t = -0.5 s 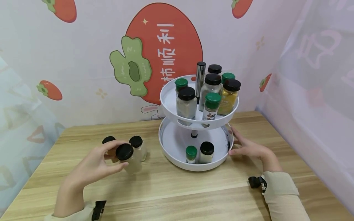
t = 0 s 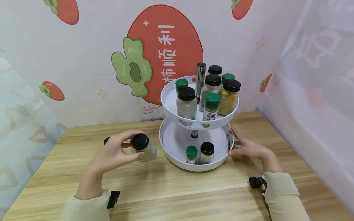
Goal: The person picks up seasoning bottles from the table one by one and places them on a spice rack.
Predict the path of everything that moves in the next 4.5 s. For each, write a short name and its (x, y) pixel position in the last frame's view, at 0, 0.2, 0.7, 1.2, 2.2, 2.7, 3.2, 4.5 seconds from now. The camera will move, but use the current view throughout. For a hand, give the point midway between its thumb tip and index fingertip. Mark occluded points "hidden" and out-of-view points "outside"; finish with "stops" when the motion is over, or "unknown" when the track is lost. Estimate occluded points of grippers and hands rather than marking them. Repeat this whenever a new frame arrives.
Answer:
black-capped jar of gray-beige seasoning: (144, 148) (151, 144) (164, 140) (164, 135) (169, 135) stops
left hand: (141, 146) (147, 143) (160, 137) (162, 132) (168, 133) (166, 131) (155, 126) (136, 138)

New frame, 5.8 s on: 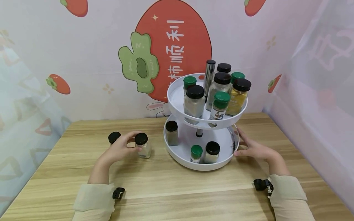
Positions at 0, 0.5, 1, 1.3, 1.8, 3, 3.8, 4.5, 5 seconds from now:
black-capped jar of white seasoning: (143, 145) (144, 147) (145, 147) (145, 147) (146, 147) (154, 136) (173, 136) (186, 139) (192, 138)
left hand: (140, 143) (142, 144) (143, 145) (144, 146) (143, 144) (151, 134) (170, 134) (185, 138) (191, 137)

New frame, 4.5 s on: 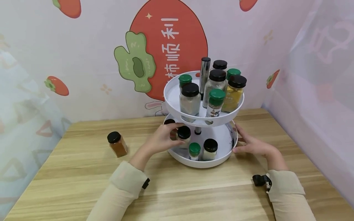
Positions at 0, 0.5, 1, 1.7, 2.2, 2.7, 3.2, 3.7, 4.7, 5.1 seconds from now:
black-capped jar of white seasoning: (184, 137) (190, 136) (193, 137) stops
left hand: (183, 136) (189, 135) (190, 135) (190, 133) (179, 136) (152, 132) (121, 127) (112, 127) (112, 134) (114, 135)

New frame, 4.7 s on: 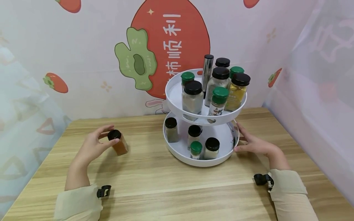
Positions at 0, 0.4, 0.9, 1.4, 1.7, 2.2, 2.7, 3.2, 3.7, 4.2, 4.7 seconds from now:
black-capped jar of orange-red seasoning: (118, 142) (118, 142) (118, 142) (118, 142) (117, 143) (117, 143) (123, 144) (128, 143) (134, 143) (144, 144) (155, 138)
left hand: (113, 132) (115, 134) (114, 135) (114, 136) (113, 136) (114, 137) (120, 140) (124, 139) (130, 139) (140, 141) (151, 135)

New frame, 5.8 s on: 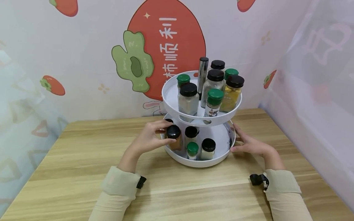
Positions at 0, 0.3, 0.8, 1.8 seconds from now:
left hand: (172, 135) (173, 135) (176, 139) (176, 141)

